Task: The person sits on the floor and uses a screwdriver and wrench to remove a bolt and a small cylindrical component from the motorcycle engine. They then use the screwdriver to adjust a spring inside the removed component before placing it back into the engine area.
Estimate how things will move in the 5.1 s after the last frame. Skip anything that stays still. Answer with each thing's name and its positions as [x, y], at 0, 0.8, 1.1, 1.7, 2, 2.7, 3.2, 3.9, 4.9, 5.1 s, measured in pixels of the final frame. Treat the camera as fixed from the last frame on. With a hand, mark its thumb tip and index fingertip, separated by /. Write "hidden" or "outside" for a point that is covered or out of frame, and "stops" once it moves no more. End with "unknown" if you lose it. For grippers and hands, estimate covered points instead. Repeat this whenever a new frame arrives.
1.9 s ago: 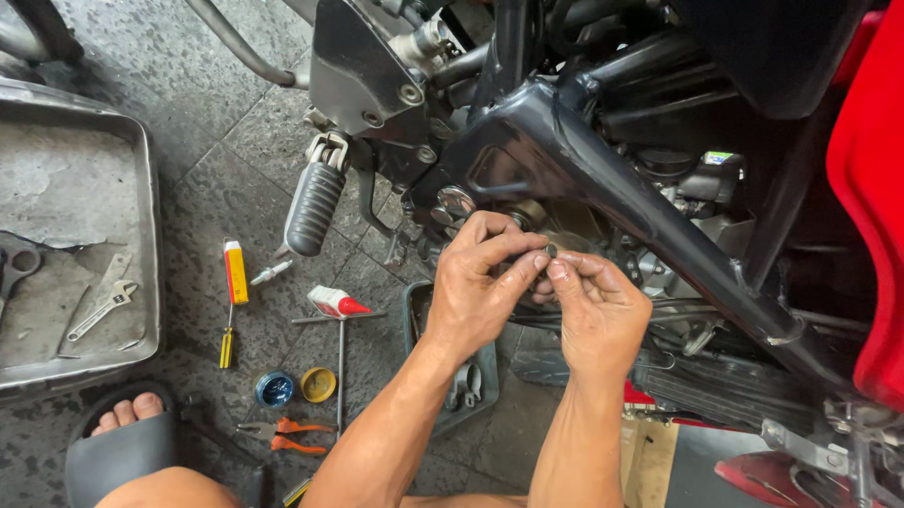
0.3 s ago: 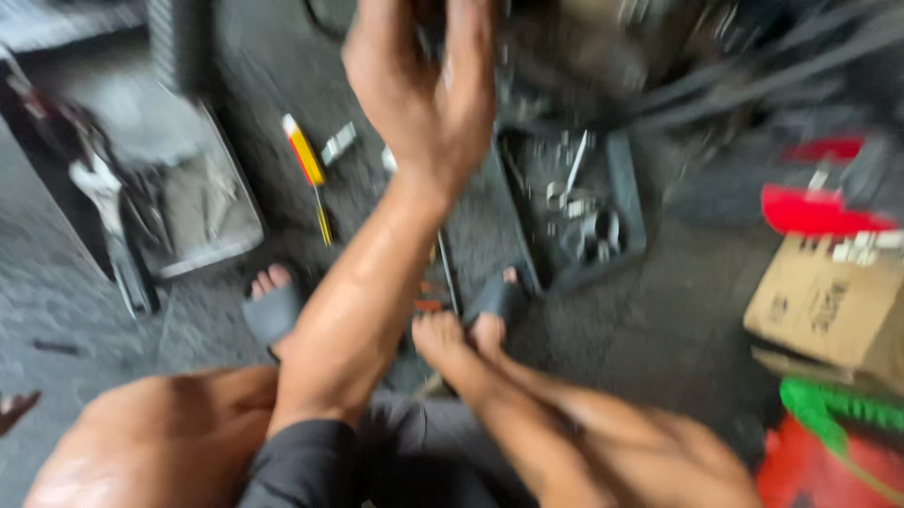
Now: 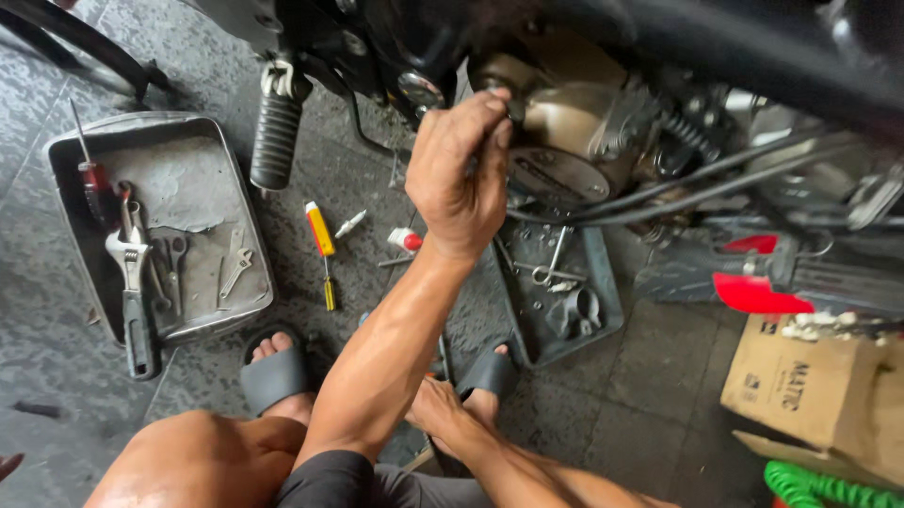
small yellow and black screwdriver: hidden [584, 134] [587, 123] [591, 140] [511, 168] [469, 166] [434, 164] [423, 86] outside [73, 186]
left hand: [502, 116]/[494, 103] [534, 128]/[522, 108] [532, 132]/[525, 120] [541, 132]/[529, 110] [538, 127]/[527, 111] [543, 124]/[524, 106] [542, 123]/[525, 114] [538, 121]/[517, 98] [541, 126]/[527, 92] [524, 129]/[523, 93]
right hand: [394, 400]/[397, 381] [558, 129]/[562, 115] [558, 125]/[567, 116] [631, 151]/[627, 124] [581, 174]/[612, 147] [564, 164]/[587, 137] [568, 157]/[589, 132] [600, 105]/[611, 79] [537, 90]/[553, 56] [552, 134]/[564, 98]

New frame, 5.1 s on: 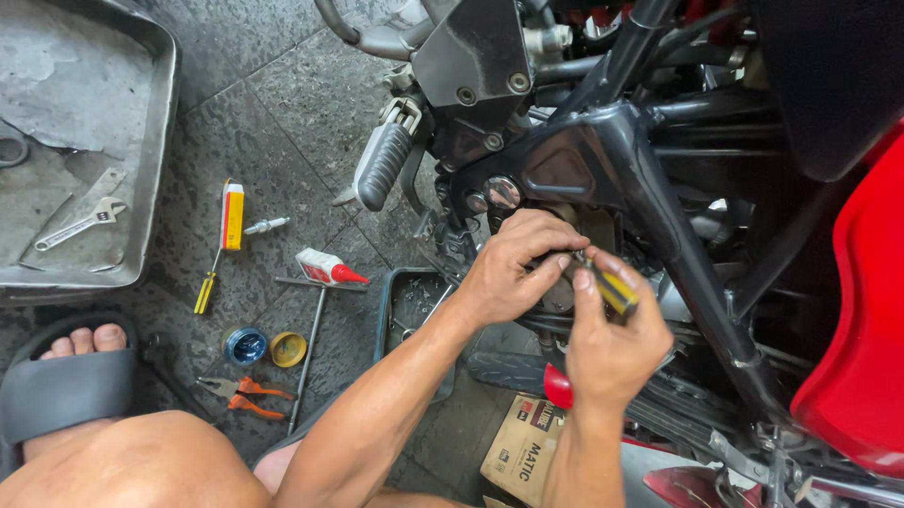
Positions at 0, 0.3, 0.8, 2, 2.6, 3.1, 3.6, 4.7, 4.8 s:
small yellow and black screwdriver: [609, 285] [599, 304] [611, 299] [630, 263] [616, 261] [574, 299] [589, 309] [597, 280] [597, 280]
left hand: [564, 260]/[580, 241] [570, 251]/[577, 243] [570, 248]/[575, 239] [567, 251]/[580, 241] [565, 249]/[566, 235] [558, 249]/[566, 240] [562, 248]/[564, 240] [532, 260]/[556, 240] [532, 259]/[558, 241]
right hand: [584, 274]/[601, 257] [577, 290]/[592, 276] [592, 283]/[610, 275] [609, 256]/[609, 247] [585, 252]/[599, 240] [556, 278]/[574, 271] [587, 298]/[592, 286] [571, 269]/[568, 247] [574, 274]/[570, 248]

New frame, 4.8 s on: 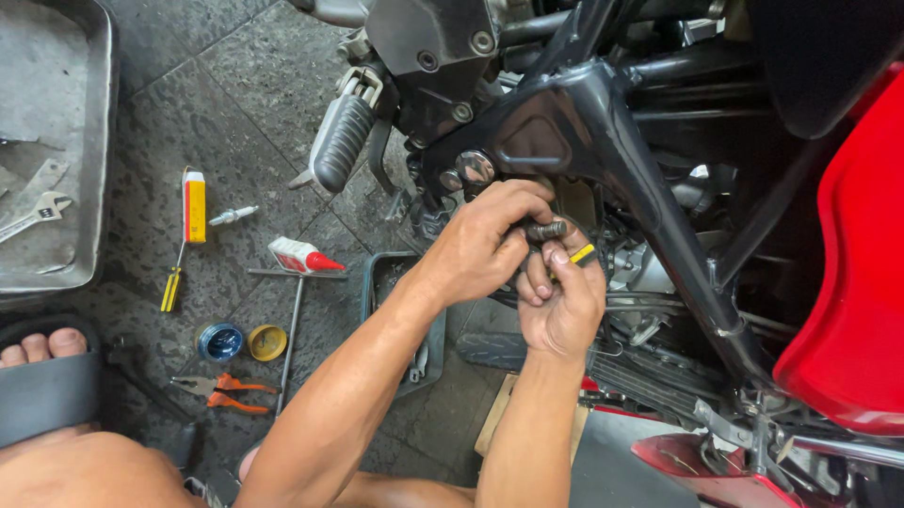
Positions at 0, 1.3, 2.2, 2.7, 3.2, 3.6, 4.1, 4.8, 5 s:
small yellow and black screwdriver: [581, 255] [314, 382] stops
black kick-start lever: [151, 398] [151, 398] [71, 334] [182, 329] [441, 416] [465, 441] [467, 447] [400, 428] [392, 431]
left hand: [513, 237]/[539, 216] [210, 231]/[197, 251] [97, 318]/[84, 321] [196, 338]/[173, 331] [444, 456]/[433, 413] [474, 490]/[460, 438] [470, 496]/[464, 438] [427, 460]/[425, 432] [427, 464]/[418, 432]
right hand: [558, 250]/[553, 224] [165, 417]/[189, 394] [147, 359]/[150, 340] [86, 363]/[82, 338] [471, 395]/[472, 385] [494, 459]/[490, 448] [485, 446]/[474, 434] [473, 268]/[544, 238] [468, 260]/[548, 236]

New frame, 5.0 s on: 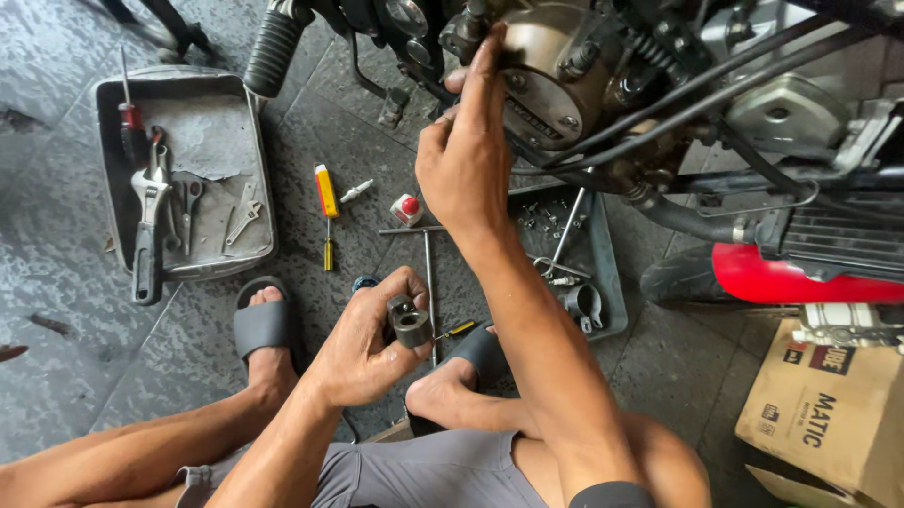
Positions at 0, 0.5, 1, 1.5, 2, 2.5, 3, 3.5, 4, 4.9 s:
black kick-start lever: [408, 322] [368, 280] [530, 209] [598, 192] [675, 223] [695, 148] [703, 172] [669, 245] [666, 249] [568, 243]
left hand: [424, 346]/[414, 314] [397, 299]/[389, 275] [501, 223]/[524, 200] [543, 216]/[530, 152] [551, 147]/[544, 125] [567, 112]/[561, 92] [559, 142]/[560, 111] [569, 197]/[553, 161] [577, 205]/[556, 168] [476, 187]/[453, 171]
right hand: [449, 122]/[505, 34] [402, 153]/[421, 69] [542, 254]/[525, 216] [586, 248]/[568, 232] [754, 265]/[682, 201] [851, 94]/[689, 149] [836, 117]/[713, 174] [778, 221]/[696, 249] [783, 239]/[706, 264] [678, 229]/[595, 243]

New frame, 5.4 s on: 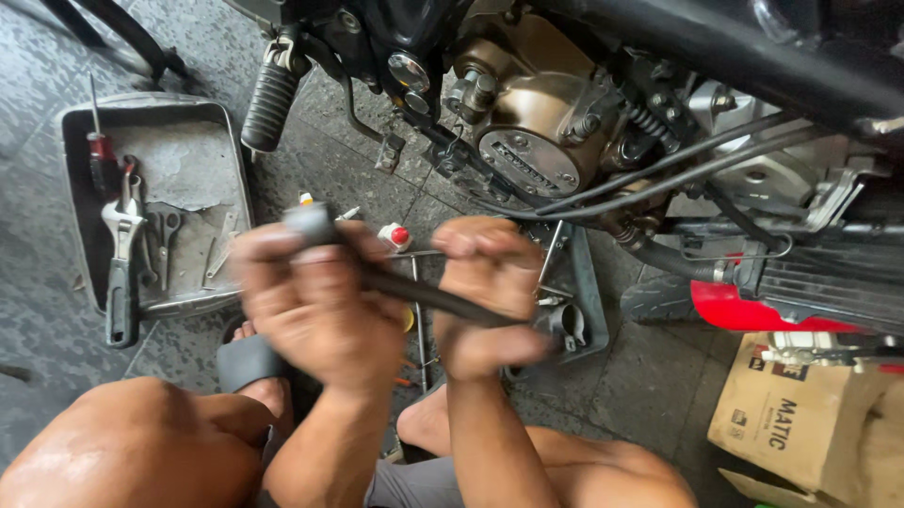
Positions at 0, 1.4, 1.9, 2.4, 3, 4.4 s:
black kick-start lever: [424, 296] [232, 352] [243, 346] [253, 343] [460, 285] [625, 219]
left hand: [322, 260]/[299, 250] [16, 343]/[85, 311] [45, 334]/[73, 304] [65, 323]/[106, 296] [365, 200]/[362, 210] [547, 206]/[515, 167]
right hand: [522, 351]/[477, 246] [330, 196]/[366, 152] [391, 173]/[407, 149] [362, 187]/[381, 160] [450, 277]/[457, 210] [794, 198]/[750, 248]

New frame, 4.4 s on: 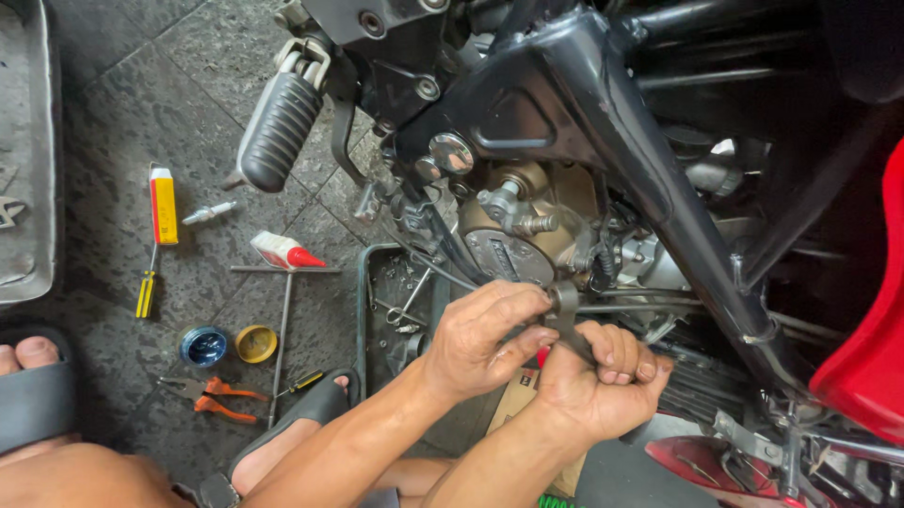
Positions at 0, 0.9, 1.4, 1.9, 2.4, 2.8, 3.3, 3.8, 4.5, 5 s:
black kick-start lever: [586, 349] [563, 336] [523, 337] [513, 327] [373, 315] [221, 362] [138, 384] [131, 380] [140, 413] [132, 370]
orange-handled pliers: [212, 395] [212, 395] [212, 395] [212, 395] [212, 395] [207, 394] [200, 392] [181, 388] [181, 384] [187, 390]
left hand: [548, 333]/[541, 301] [521, 303]/[515, 274] [507, 317]/[492, 286] [512, 328]/[499, 298] [371, 270]/[357, 252] [224, 301]/[171, 300] [185, 320]/[142, 322] [166, 334]/[124, 329] [154, 338]/[115, 332] [164, 345]/[117, 351]
right hand: [666, 351]/[642, 379] [672, 366]/[623, 373] [599, 357]/[571, 372] [563, 335]/[552, 357] [475, 378]/[425, 312] [208, 425]/[223, 340] [144, 414]/[153, 400] [171, 392]/[179, 377] [168, 385]/[177, 374] [172, 388]/[179, 382]

